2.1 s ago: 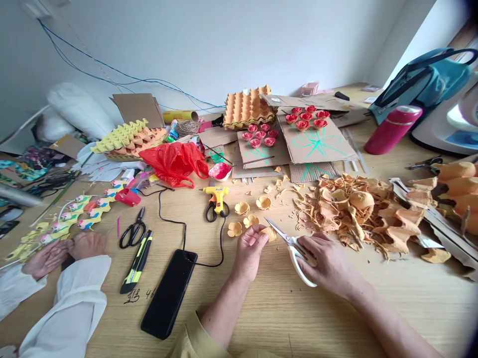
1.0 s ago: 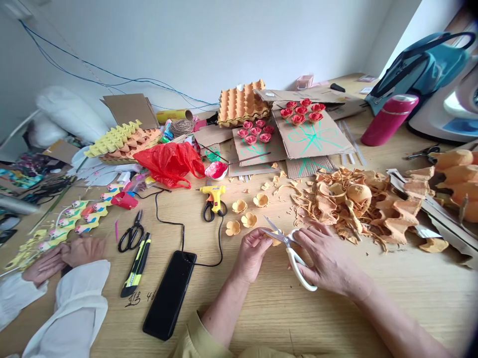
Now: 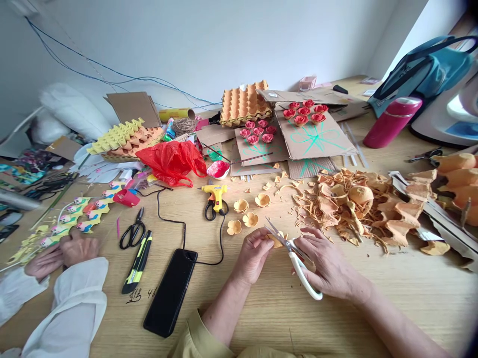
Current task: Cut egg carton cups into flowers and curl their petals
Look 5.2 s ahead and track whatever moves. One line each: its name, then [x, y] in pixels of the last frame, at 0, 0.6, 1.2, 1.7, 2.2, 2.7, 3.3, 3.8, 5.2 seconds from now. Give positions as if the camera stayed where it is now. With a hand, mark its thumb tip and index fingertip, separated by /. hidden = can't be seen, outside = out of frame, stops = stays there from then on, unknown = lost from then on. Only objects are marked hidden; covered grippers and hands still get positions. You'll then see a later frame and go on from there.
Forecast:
white-handled scissors: [293, 251] [293, 250] [293, 250] [294, 250] [300, 234] [298, 233] [311, 228] [289, 246] [289, 245]
orange egg carton cup: [277, 241] [275, 240] [272, 242] [270, 242] [279, 247] [284, 257] [286, 239] [265, 228] [267, 232]
left hand: [275, 241]/[275, 236] [274, 241]/[278, 240] [277, 242]/[279, 243] [273, 244]/[277, 243] [281, 247]/[276, 240] [290, 254]/[285, 239] [293, 250]/[286, 229] [273, 237]/[263, 219] [277, 240]/[267, 225]
right hand: [294, 263]/[299, 262] [295, 263]/[303, 263] [295, 265]/[298, 255] [294, 262]/[303, 260] [295, 249]/[300, 248] [289, 255]/[293, 248] [294, 246]/[300, 237] [288, 257]/[297, 258] [288, 261]/[293, 252]

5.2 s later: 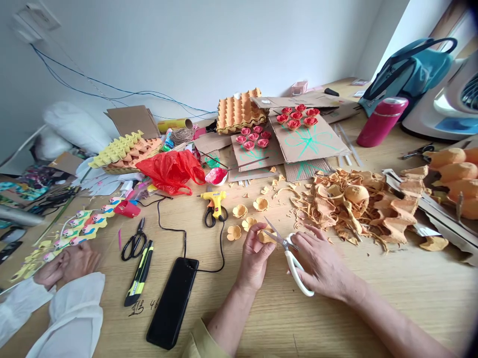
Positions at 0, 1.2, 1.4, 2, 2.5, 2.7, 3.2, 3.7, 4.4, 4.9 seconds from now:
white-handled scissors: [288, 249] [290, 253] [290, 253] [291, 254] [290, 253] [291, 253] [292, 244] [308, 224] [298, 233] [311, 217]
orange egg carton cup: [265, 236] [266, 237] [266, 236] [265, 235] [264, 233] [265, 233] [267, 236] [284, 242] [288, 251] [303, 238]
left hand: [275, 244]/[265, 229] [276, 248]/[266, 229] [275, 248]/[265, 227] [272, 247]/[261, 225] [269, 244]/[260, 224] [269, 245]/[260, 225] [271, 244]/[264, 225] [292, 254]/[281, 232] [287, 253]/[285, 241] [302, 242]/[295, 238]
right hand: [288, 265]/[293, 255] [291, 271]/[299, 263] [292, 271]/[300, 264] [292, 270]/[304, 266] [292, 266]/[303, 265] [292, 265]/[302, 265] [291, 254]/[299, 258] [295, 248]/[297, 239] [294, 252]/[298, 248] [313, 235]/[324, 236]

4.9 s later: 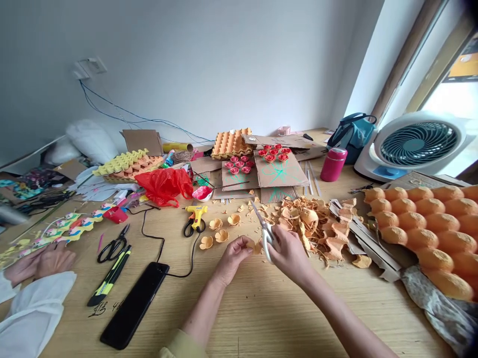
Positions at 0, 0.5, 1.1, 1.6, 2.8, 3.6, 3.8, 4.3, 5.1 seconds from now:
white-handled scissors: [264, 230] [269, 255] [275, 247] [270, 254] [268, 257] [267, 260] stops
orange egg carton cup: [258, 248] [247, 249] [250, 242] [246, 242] [251, 248] [252, 249] [251, 250] [248, 251] [247, 252]
left hand: [254, 249]/[252, 248] [241, 246]/[249, 235] [249, 239]/[250, 242] [245, 239]/[246, 245] [250, 245]/[250, 248] [250, 246]/[252, 248] [249, 246]/[251, 247] [250, 247]/[254, 250] [252, 249]/[251, 253]
right hand: [264, 244]/[272, 246] [270, 246]/[267, 273] [270, 251]/[277, 259] [272, 262]/[277, 261] [270, 267]/[274, 261] [268, 273]/[272, 264] [267, 274]/[272, 266] [267, 275]/[271, 264] [268, 277]/[270, 267]

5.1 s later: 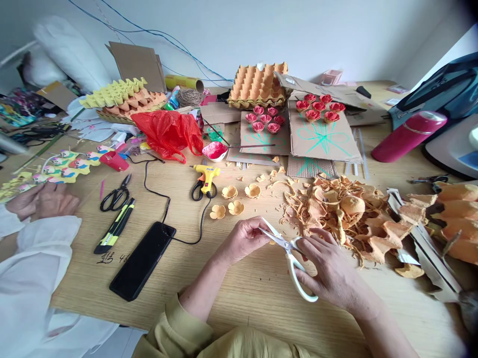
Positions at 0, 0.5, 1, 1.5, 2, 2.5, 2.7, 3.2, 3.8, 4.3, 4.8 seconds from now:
white-handled scissors: [291, 252] [293, 251] [310, 230] [314, 227] [318, 227] [297, 240] [290, 246] stops
orange egg carton cup: [270, 239] [271, 239] [280, 248] [283, 243] [286, 238] [270, 225] [264, 222] [263, 221] [263, 222] [265, 225] [268, 228]
left hand: [279, 238]/[275, 240] [277, 241]/[272, 240] [282, 250]/[281, 235] [291, 260]/[288, 223] [290, 251]/[288, 226] [274, 232]/[269, 212] [268, 228]/[263, 210] [267, 228]/[261, 209] [269, 229]/[261, 212] [275, 234]/[267, 219] [278, 238]/[269, 222]
right hand: [291, 268]/[295, 257] [294, 261]/[301, 262] [297, 249]/[299, 244] [296, 246]/[299, 235] [295, 245]/[301, 233] [290, 250]/[293, 254] [285, 254]/[290, 261] [283, 258]/[290, 264] [283, 259]/[291, 263] [284, 263]/[289, 256] [282, 265]/[287, 255]

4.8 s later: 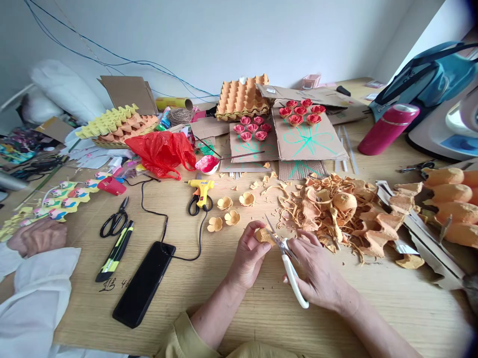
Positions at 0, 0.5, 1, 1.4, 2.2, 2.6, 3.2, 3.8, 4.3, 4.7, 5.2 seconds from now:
white-handled scissors: [285, 254] [285, 256] [287, 257] [285, 253] [284, 254] [285, 257] [286, 255] [308, 233] [298, 243] [300, 238] [298, 248]
orange egg carton cup: [263, 236] [266, 238] [261, 234] [261, 234] [262, 231] [262, 231] [262, 233] [280, 244] [276, 253] [278, 257] [272, 249]
left hand: [272, 244]/[263, 229] [272, 246]/[264, 230] [268, 245]/[260, 226] [271, 243]/[262, 225] [268, 243]/[260, 224] [267, 242]/[258, 226] [264, 242]/[259, 220] [280, 252]/[278, 235] [283, 254]/[279, 246] [288, 261]/[282, 255] [270, 244]/[265, 247]
right hand: [282, 271]/[285, 261] [281, 273]/[287, 267] [283, 274]/[294, 272] [283, 274]/[285, 260] [283, 272]/[291, 265] [284, 274]/[295, 270] [285, 265]/[293, 271] [290, 255]/[294, 244] [284, 261]/[289, 254] [287, 259]/[291, 251] [299, 255]/[295, 267]

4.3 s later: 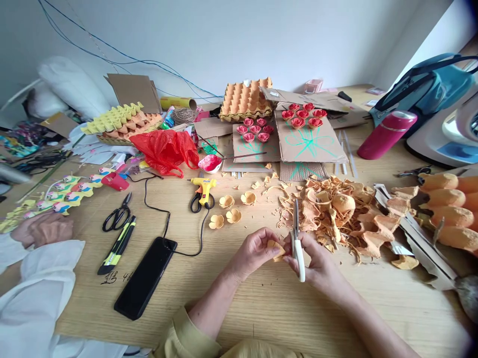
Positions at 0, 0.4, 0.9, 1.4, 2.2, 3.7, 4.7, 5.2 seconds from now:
white-handled scissors: [297, 241] [299, 236] [297, 245] [296, 245] [286, 245] [286, 245] [287, 250] [287, 252]
orange egg carton cup: [276, 250] [278, 254] [273, 245] [269, 232] [263, 225] [269, 231] [272, 240] [273, 241]
left hand: [283, 250]/[279, 244] [287, 258]/[282, 252] [270, 241]/[266, 243] [266, 234]/[263, 236] [261, 227]/[259, 229] [268, 231]/[268, 233] [271, 236]/[273, 237] [270, 239]/[273, 238]
right hand: [284, 258]/[288, 251] [286, 256]/[290, 249] [299, 252]/[294, 263] [292, 255]/[296, 263] [289, 254]/[294, 253] [288, 256]/[292, 251] [286, 265]/[293, 256] [289, 265]/[295, 261]

